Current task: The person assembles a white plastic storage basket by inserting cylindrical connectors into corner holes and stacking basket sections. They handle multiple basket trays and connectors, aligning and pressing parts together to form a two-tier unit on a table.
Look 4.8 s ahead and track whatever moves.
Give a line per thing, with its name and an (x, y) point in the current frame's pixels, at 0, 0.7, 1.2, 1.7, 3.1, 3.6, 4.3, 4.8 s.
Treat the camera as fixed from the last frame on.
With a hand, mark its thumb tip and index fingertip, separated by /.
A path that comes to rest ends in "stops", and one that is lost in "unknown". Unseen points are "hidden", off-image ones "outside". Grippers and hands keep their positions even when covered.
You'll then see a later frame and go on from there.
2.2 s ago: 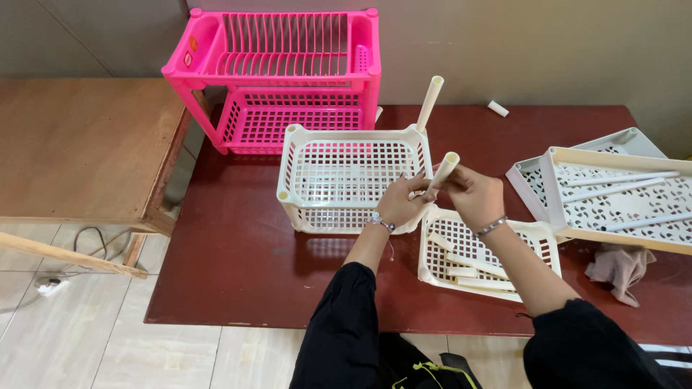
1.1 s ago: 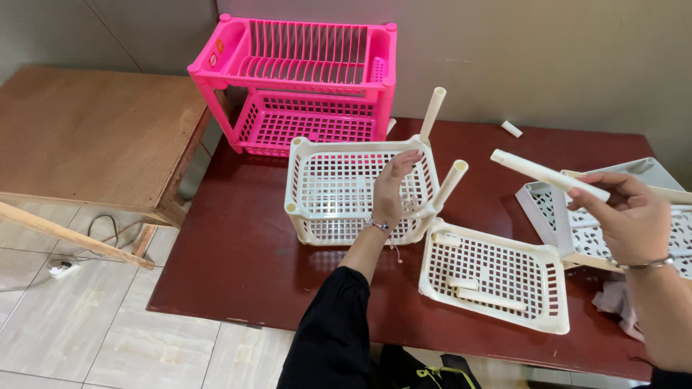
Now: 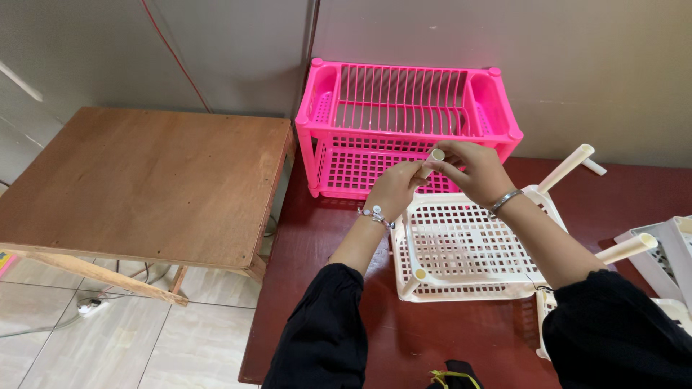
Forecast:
white two-tier basket rack: (476, 244) (476, 244) (476, 244) (472, 254) (484, 257) stops
left hand: (424, 180)/(425, 170) (418, 184)/(425, 170) (416, 188)/(421, 175) (422, 183)/(424, 170) (437, 164)/(431, 170) stops
right hand: (433, 166)/(435, 149) (422, 172)/(429, 153) (419, 174)/(427, 156) (426, 168)/(422, 153) (437, 216)/(447, 196) stops

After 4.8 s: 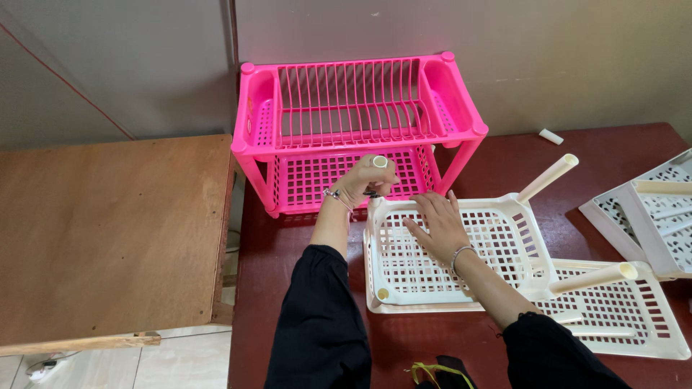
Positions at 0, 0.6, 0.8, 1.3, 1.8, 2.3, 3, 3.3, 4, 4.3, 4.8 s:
white two-tier basket rack: (457, 252) (457, 254) (454, 253) (460, 254) (458, 254) (470, 263) (474, 251) (472, 249) (477, 251) stops
long white plastic tube: (600, 332) (600, 332) (600, 332) (600, 332) (600, 332) (600, 332) (600, 332) (600, 332) (612, 313) (584, 277) (424, 262)
short white plastic connector: (567, 318) (567, 318) (567, 318) (567, 318) (567, 318) (570, 318) (573, 319) (584, 306) (574, 303) stops
left hand: (397, 176)/(381, 181) (401, 165)/(392, 185) (394, 177)/(386, 185) (408, 170)/(393, 178) (403, 170)/(391, 182) (491, 257)/(458, 215) (539, 283)/(528, 254) (536, 283)/(528, 254) (554, 289)/(540, 265) (560, 265)/(556, 244) (441, 272)/(436, 244)
right hand: (406, 222)/(414, 197) (404, 223)/(414, 198) (405, 223)/(415, 198) (406, 223)/(416, 198) (409, 225)/(415, 197) (578, 290)/(555, 279) (569, 325)/(567, 307) (584, 314)/(581, 294) (624, 332)/(619, 312) (582, 309)/(569, 283) (420, 289)/(416, 267)

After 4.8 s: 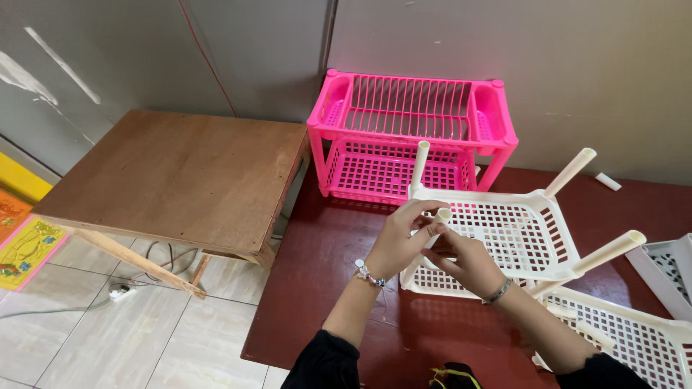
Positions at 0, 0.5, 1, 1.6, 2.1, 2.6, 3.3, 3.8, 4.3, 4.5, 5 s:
white two-tier basket rack: (490, 242) (490, 242) (490, 242) (490, 242) (498, 249) (508, 267) (500, 247) stops
left hand: (442, 225)/(443, 206) (441, 231)/(440, 215) (442, 221)/(449, 219) (428, 219)/(443, 224) (442, 219)/(434, 234) (440, 215)/(440, 224) (456, 225)/(448, 234) (452, 223)/(444, 236) (445, 218)/(441, 224) (446, 219)/(443, 233) (446, 216)/(443, 221)
right hand: (430, 256)/(430, 239) (427, 257)/(429, 237) (431, 255)/(432, 239) (426, 257)/(432, 249) (423, 268)/(430, 244) (451, 291)/(439, 255) (472, 276)/(445, 254) (472, 273)/(446, 251) (469, 271)/(447, 251) stops

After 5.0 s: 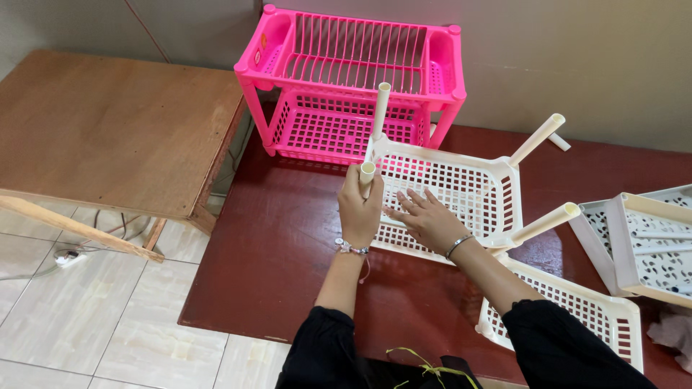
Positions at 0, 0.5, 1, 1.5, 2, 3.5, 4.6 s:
white two-tier basket rack: (439, 202) (438, 202) (442, 203) (441, 201) (438, 200) (477, 246) (477, 246)
white perforated basket tray: (562, 314) (562, 314) (562, 314) (562, 314) (562, 314) (631, 328) (525, 149)
long white plastic tube: (365, 178) (359, 180) (363, 184) (362, 180) (361, 182) (413, 240) (413, 240)
short white plastic connector: (525, 291) (525, 291) (525, 291) (525, 291) (525, 291) outside (653, 339)
left hand: (378, 174)/(376, 180) (374, 182)/(371, 188) (381, 183)/(377, 192) (380, 188)/(372, 190) (379, 187)/(370, 197) (552, 317)/(539, 314) (362, 149)/(362, 147)
right hand: (407, 227)/(384, 208) (407, 228)/(384, 208) (407, 229)/(384, 210) (406, 230)/(382, 209) (410, 232)/(383, 211) (641, 318)/(652, 300) (550, 246)/(569, 220)

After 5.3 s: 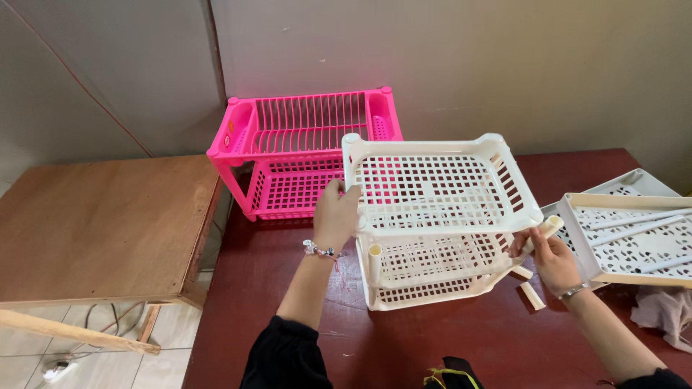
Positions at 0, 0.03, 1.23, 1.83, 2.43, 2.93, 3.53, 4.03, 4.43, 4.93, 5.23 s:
white perforated basket tray: (437, 187) (439, 187) (457, 189) (454, 187) (455, 190) (456, 193) (459, 194) (452, 195) (454, 204) (453, 198) (458, 191)
left hand: (356, 188)/(350, 194) (358, 188)/(352, 195) (369, 199)/(364, 206) (365, 199)/(361, 206) (369, 204)/(358, 205) (370, 206)/(361, 207) (373, 209)/(355, 194) (353, 144)/(341, 146) (351, 160)/(347, 160) (352, 144)/(349, 153) (376, 144)/(355, 140)
right hand: (535, 229)/(518, 245) (535, 229)/(518, 246) (559, 181)/(556, 169) (557, 182)/(554, 169) (559, 186)/(554, 173) (560, 194)/(563, 180) (536, 128)/(530, 133) (500, 123)/(493, 144) (504, 128)/(495, 139) (500, 115)/(495, 131) (524, 129)/(534, 113)

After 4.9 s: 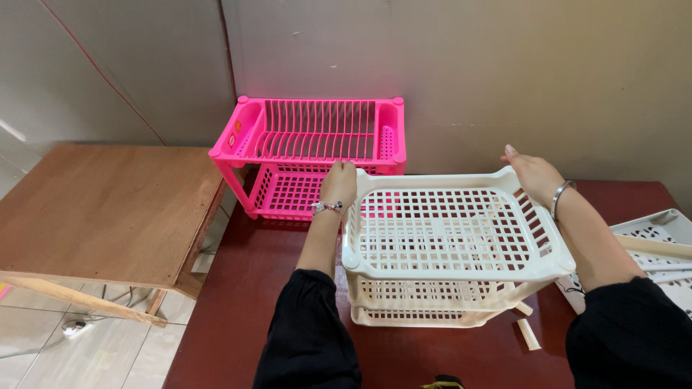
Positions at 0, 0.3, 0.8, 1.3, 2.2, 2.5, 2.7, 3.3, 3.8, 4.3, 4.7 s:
white two-tier basket rack: (430, 294) (430, 294) (430, 294) (430, 294) (430, 294) (430, 294) (430, 294) (430, 294) (430, 294) (430, 294) (456, 293)
white perforated basket tray: (450, 226) (451, 224) (445, 236) (448, 234) (457, 230) (461, 227) (465, 228) (463, 235) (458, 222) (458, 222) (479, 194)
long white plastic tube: (524, 292) (524, 292) (524, 292) (524, 292) (524, 292) (524, 292) (524, 292) (524, 292) (524, 292) (524, 292) (581, 280)
left hand: (349, 160)/(347, 169) (365, 169)/(348, 160) (385, 218)/(363, 186) (379, 213)/(362, 180) (382, 194)/(364, 164) (364, 143)/(359, 146) (377, 155)/(373, 156) (371, 159)/(368, 163) (383, 190)/(363, 155) (343, 321)/(326, 289) (377, 321)/(372, 309)
right hand: (507, 147)/(502, 161) (525, 169)/(542, 150) (519, 214)/(529, 182) (513, 217)/(521, 181) (575, 201)/(532, 189) (578, 134)/(568, 143) (518, 142)/(507, 179) (514, 148)/(504, 180) (530, 188)/(539, 160) (513, 310)/(530, 280) (507, 328)/(507, 321)

